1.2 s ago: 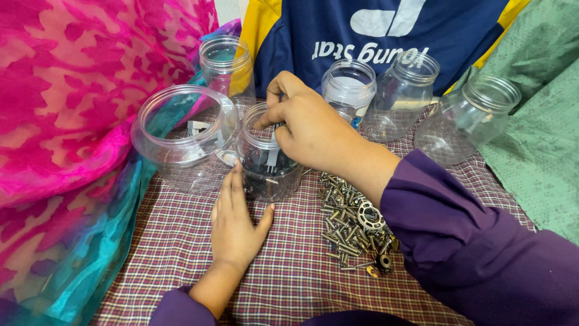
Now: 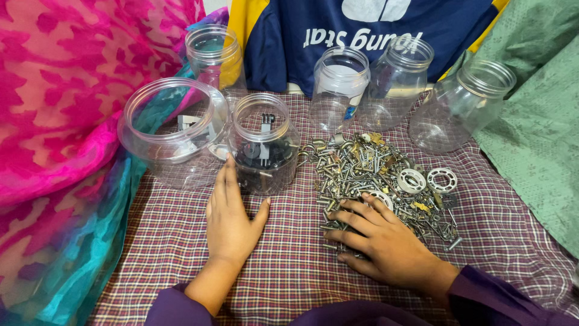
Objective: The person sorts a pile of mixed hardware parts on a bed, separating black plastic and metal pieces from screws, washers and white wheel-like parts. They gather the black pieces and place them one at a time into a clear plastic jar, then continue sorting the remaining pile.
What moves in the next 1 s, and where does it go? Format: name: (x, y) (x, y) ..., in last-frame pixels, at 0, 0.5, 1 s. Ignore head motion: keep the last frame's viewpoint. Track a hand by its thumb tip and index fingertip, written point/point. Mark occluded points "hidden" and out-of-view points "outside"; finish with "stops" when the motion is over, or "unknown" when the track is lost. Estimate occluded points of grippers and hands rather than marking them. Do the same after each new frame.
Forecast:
pile of mixed screws and hardware: (380, 186) (379, 188) (372, 196)
white wheel-like part: (379, 201) (395, 208) (408, 214)
right hand: (341, 261)/(328, 235) (342, 226)/(345, 209) (445, 185)/(438, 176)

